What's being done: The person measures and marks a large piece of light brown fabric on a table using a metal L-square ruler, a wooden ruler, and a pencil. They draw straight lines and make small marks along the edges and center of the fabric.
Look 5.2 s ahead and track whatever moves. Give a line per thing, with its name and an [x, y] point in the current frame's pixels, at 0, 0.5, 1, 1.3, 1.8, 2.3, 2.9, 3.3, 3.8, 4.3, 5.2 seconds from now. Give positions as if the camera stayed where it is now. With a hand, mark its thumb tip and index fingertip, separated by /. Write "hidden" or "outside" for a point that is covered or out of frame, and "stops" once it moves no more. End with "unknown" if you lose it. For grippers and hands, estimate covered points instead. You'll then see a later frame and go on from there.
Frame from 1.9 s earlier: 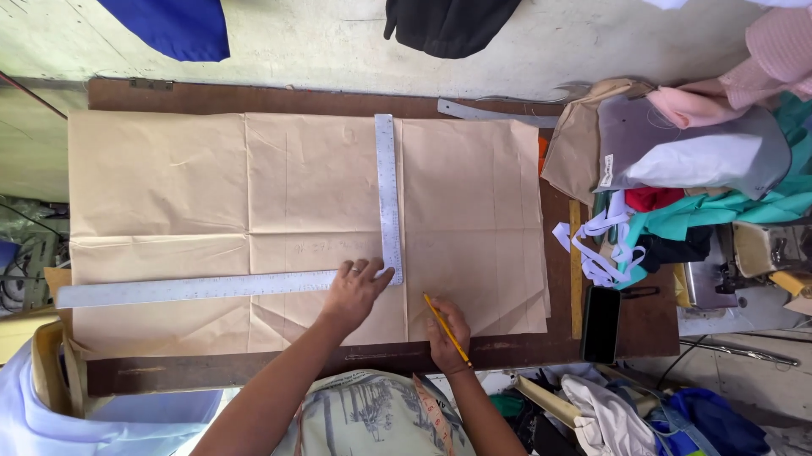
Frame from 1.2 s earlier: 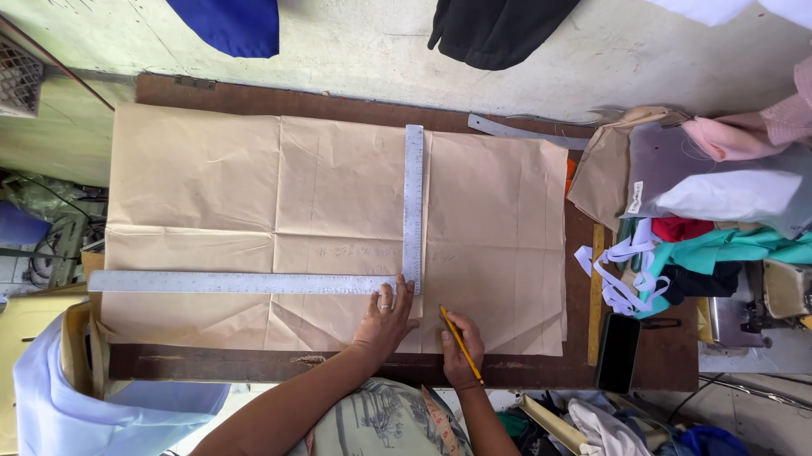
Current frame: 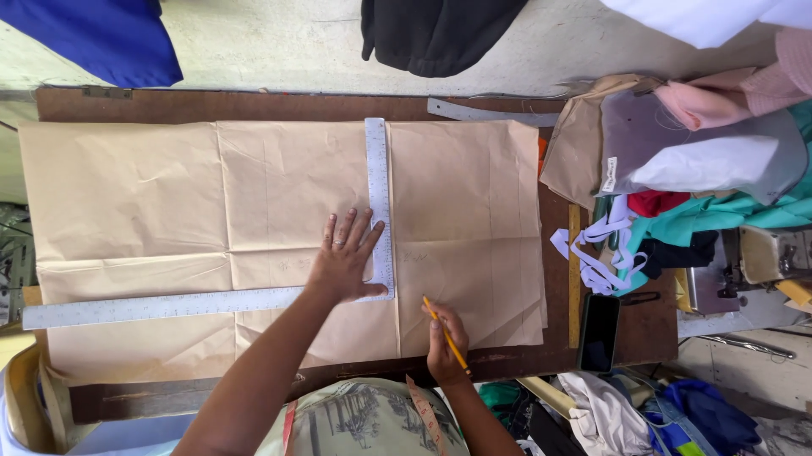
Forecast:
metal L-square ruler: [264, 299] [268, 299] [268, 299] [264, 301] [263, 300] [264, 300] [208, 312] stops
yellow pencil: [447, 336] [473, 304] [453, 268] [418, 209] [418, 195] [411, 212] [561, 324] [562, 323] [419, 283] [443, 203] [416, 172]
wooden ruler: [574, 276] [574, 276] [574, 276] [574, 276] [574, 276] [574, 276] [564, 273] [568, 275] [386, 241] [385, 234] [384, 230]
left hand: [390, 292]/[382, 222] [375, 283]/[381, 244] [377, 283]/[383, 244] [371, 286]/[380, 240] [369, 286]/[380, 240] [376, 286]/[383, 241] [373, 304]/[373, 281] [410, 294]/[413, 277] [383, 234]/[381, 226] [385, 226]/[378, 204] [386, 222]/[379, 201]
right hand: [437, 322]/[431, 306] [462, 287]/[462, 282] [430, 249]/[434, 245] [397, 192]/[398, 186] [398, 181]/[399, 178] [404, 189]/[404, 182] [553, 316]/[567, 306] [553, 319]/[561, 314] [413, 276]/[407, 263] [432, 185]/[432, 175] [405, 163]/[405, 159]

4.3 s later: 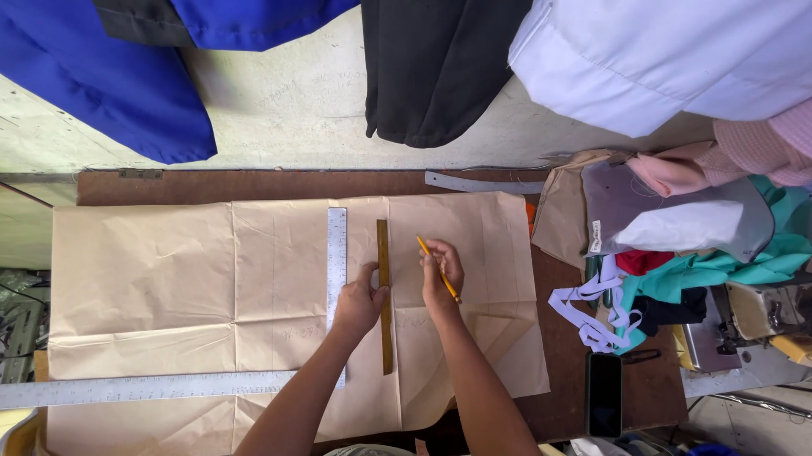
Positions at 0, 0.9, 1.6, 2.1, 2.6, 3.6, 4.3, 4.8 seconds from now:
yellow pencil: [439, 269] [414, 238] [444, 313] [478, 410] [464, 401] [427, 326] [420, 318] [417, 318]
left hand: [385, 290]/[378, 269] [385, 286]/[379, 266] [389, 288]/[379, 266] [383, 290]/[378, 271] [383, 290]/[377, 271] [389, 295]/[387, 279] [392, 307]/[389, 273] [392, 307]/[389, 273]
right hand: [428, 252]/[428, 243] [402, 230]/[403, 227] [436, 298]/[436, 294] [477, 400]/[466, 382] [456, 388]/[455, 375] [420, 315]/[413, 311] [407, 308]/[407, 306] [404, 308]/[405, 306]

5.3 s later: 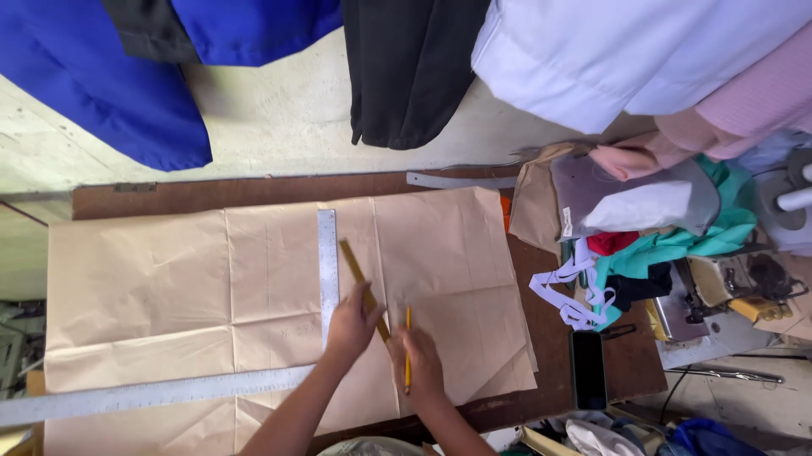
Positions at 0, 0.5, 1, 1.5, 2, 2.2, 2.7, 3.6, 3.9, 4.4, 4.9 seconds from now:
metal L-square ruler: [211, 386] [232, 387] [247, 344] [347, 257] [365, 257] [368, 256] [367, 256] stops
yellow pencil: [409, 348] [533, 373] [450, 387] [484, 360] [490, 366] [490, 364] [493, 370] [495, 393] [497, 402] stops
wooden ruler: [368, 298] [527, 310] [551, 323] stops
left hand: [382, 307]/[369, 286] [251, 395]/[245, 368] [212, 359]/[227, 353] [384, 295]/[364, 259] [394, 301]/[375, 261] [394, 301]/[377, 259] [396, 301]/[377, 259] [396, 299]/[374, 257] [396, 298]/[373, 256] [395, 297]/[372, 257] [399, 304]/[371, 258]
right hand: [391, 347]/[394, 334] [514, 359]/[528, 357] [394, 385]/[449, 344] [457, 353]/[480, 336] [464, 360]/[480, 350] [464, 361]/[480, 350] [466, 364]/[487, 348] [471, 383]/[489, 365] [472, 390]/[491, 378] stops

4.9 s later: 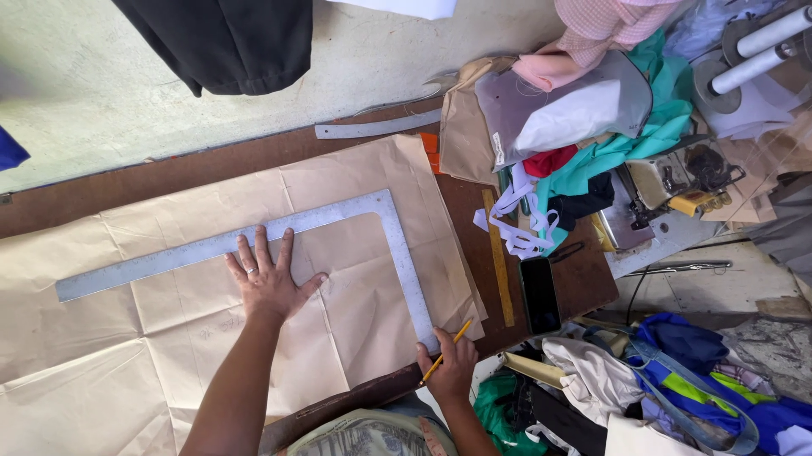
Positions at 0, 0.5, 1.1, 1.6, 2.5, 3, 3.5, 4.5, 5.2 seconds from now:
metal L-square ruler: [277, 228] [278, 229] [277, 231] [279, 228] [276, 228] [270, 228] [278, 223] [279, 224] [242, 232]
yellow pencil: [445, 352] [479, 352] [444, 354] [443, 355] [441, 355] [451, 290] [424, 193] [426, 201] hidden
right hand: [420, 346]/[436, 330] [449, 343]/[472, 332] [419, 349]/[428, 331] [419, 348]/[429, 329] [420, 347]/[428, 329] [442, 271]/[442, 255] [402, 190]/[402, 186] [404, 194]/[405, 195] unknown

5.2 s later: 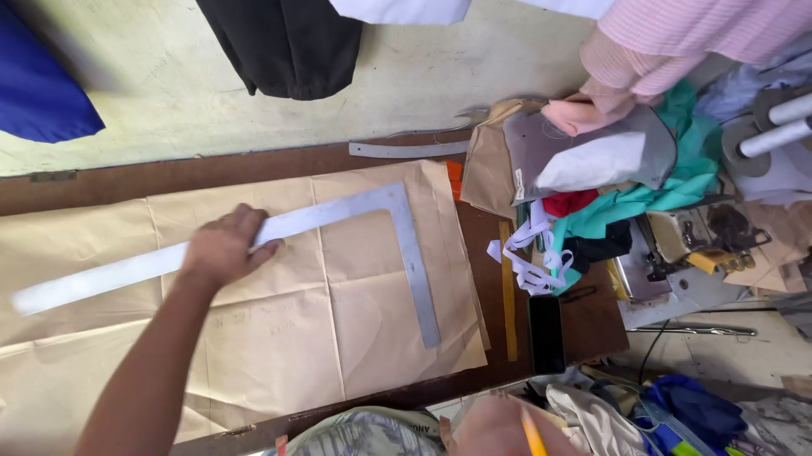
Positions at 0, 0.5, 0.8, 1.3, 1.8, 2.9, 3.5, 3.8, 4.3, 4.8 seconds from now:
metal L-square ruler: [273, 228] [293, 332] [307, 351] [320, 347] [318, 333] [316, 330] [316, 330] [315, 329] [315, 317] [334, 325]
yellow pencil: hidden hidden hidden [499, 426] [497, 392] [470, 348] [469, 347] [463, 342] [439, 312] [467, 323]
left hand: [277, 243]/[264, 221] [241, 357]/[234, 357] [308, 353]/[290, 344] [394, 337]/[385, 319] [422, 317]/[411, 270] [426, 313]/[410, 260] [427, 313]/[411, 261] [426, 317]/[409, 263] [407, 303]/[388, 247] [427, 321]/[413, 261]

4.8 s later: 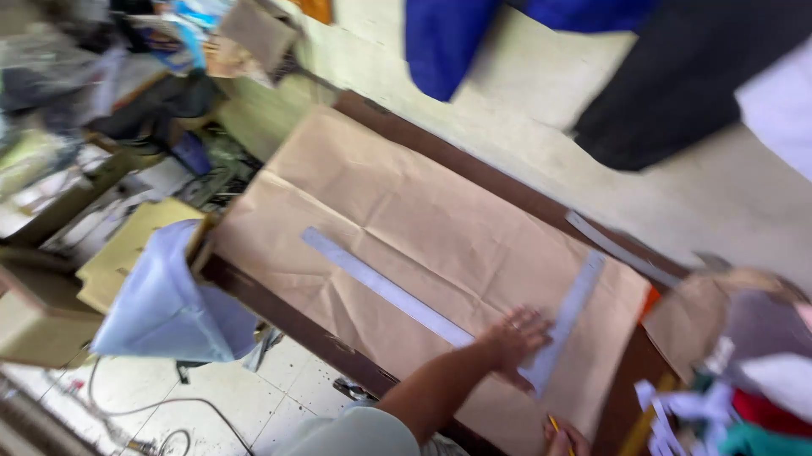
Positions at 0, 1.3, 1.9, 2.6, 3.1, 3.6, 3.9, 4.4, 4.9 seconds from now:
metal L-square ruler: [450, 332] [449, 331] [446, 330] [414, 301] [441, 293] [467, 277] [492, 290] stops
yellow pencil: [561, 434] outside [563, 451] [543, 455] [545, 451] [535, 448] [545, 455] outside outside
left hand: [533, 396]/[555, 337] [547, 399]/[560, 345] [545, 399]/[559, 345] [424, 321]/[427, 293] [417, 294]/[420, 279] [463, 273]/[469, 246] [420, 287]/[423, 249] [418, 290]/[422, 257] [419, 290]/[423, 257]
right hand: [543, 444]/[549, 437] [550, 430]/[553, 429] [550, 422]/[552, 421] [538, 432]/[543, 417] [542, 427]/[546, 415] [528, 418]/[570, 422] [532, 425]/[570, 432] [543, 428]/[568, 438] [540, 441]/[564, 453]

